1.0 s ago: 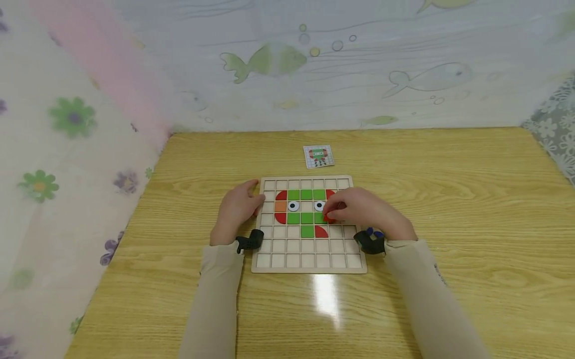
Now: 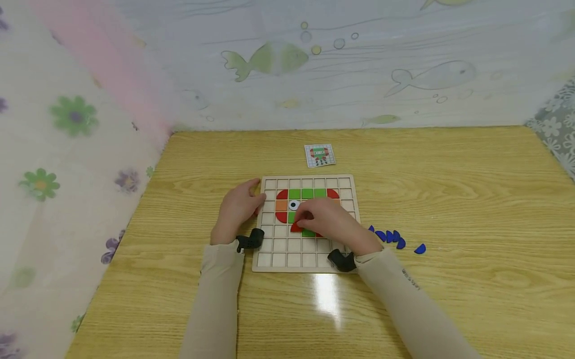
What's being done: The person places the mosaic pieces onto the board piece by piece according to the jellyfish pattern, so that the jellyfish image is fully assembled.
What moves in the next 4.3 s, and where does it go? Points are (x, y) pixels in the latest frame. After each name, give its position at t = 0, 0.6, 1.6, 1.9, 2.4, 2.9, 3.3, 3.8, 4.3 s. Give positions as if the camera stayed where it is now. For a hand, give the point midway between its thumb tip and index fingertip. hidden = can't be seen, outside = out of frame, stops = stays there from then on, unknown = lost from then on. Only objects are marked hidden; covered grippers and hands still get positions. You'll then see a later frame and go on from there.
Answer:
blue semicircle tile: (420, 249) (420, 249) (420, 249) (420, 249) (420, 249) (420, 249) (413, 242) (400, 236) (376, 221)
right hand: (293, 224) (291, 228) (327, 223) (345, 221) (380, 227) (407, 243) (403, 243) (394, 236) (371, 224)

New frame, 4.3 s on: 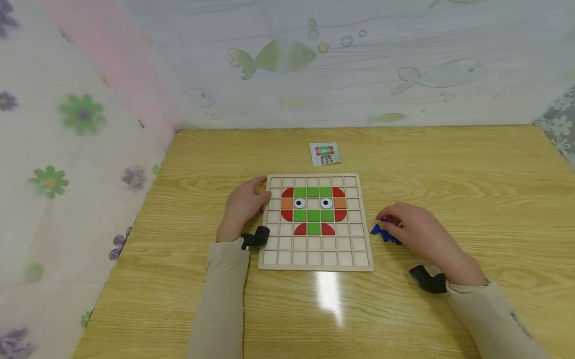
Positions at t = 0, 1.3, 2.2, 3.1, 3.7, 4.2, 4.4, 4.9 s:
blue semicircle tile: (383, 219) (299, 243) stops
right hand: (377, 223) (294, 237) (292, 239) (319, 225) (356, 222) (373, 231) (371, 229) (371, 220)

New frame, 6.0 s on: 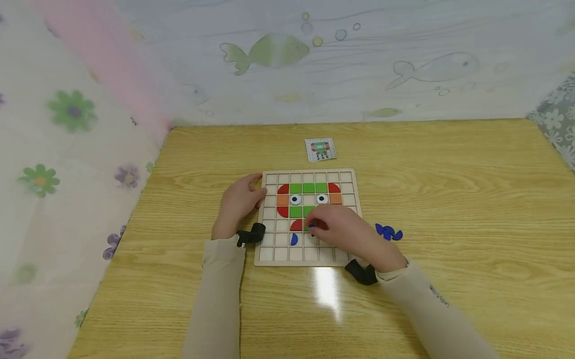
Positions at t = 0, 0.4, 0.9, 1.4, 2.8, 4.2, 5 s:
blue semicircle tile: (312, 229) (297, 251) stops
blue semicircle tile: (398, 235) (398, 235) (398, 235) (398, 235) hidden (391, 232) (385, 221)
right hand: (305, 230) (292, 248) (289, 251) (289, 254) (336, 218) (382, 231) (380, 221)

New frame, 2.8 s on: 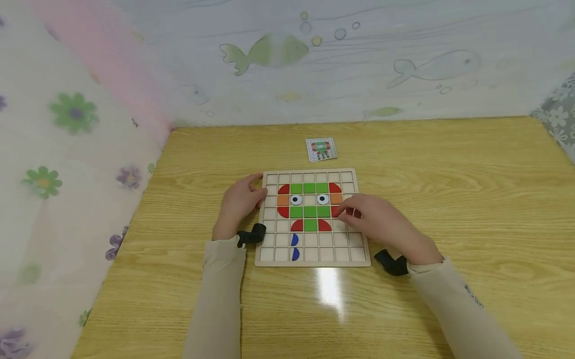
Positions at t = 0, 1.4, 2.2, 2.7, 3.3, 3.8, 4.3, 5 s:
blue semicircle tile: hidden (391, 233) (385, 221) (363, 211) (325, 222) (312, 241) stops
right hand: (336, 218) (383, 231) (381, 221) (356, 214) (321, 224) (305, 236) stops

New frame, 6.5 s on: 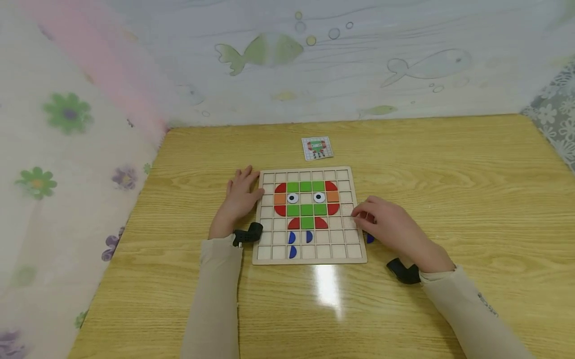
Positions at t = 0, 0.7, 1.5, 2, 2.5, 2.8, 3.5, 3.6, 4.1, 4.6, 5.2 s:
blue semicircle tile: (370, 238) (373, 238) (376, 227) (374, 226) (361, 220) (338, 230) (313, 249) stops
right hand: (351, 220) (366, 230) (370, 224) (368, 228) (354, 224) (331, 231) (307, 245) (306, 247) (303, 249) (304, 249) (342, 218)

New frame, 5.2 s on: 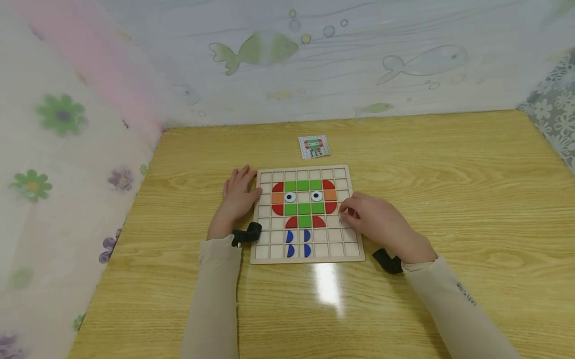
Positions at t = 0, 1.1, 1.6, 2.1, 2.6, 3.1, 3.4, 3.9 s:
blue semicircle tile: hidden (371, 213) (369, 211) (361, 207) (343, 212) (329, 221) (323, 231) (319, 236)
right hand: (339, 217) (366, 213) (364, 211) (354, 209) (338, 216) (323, 226) (319, 230) (313, 232)

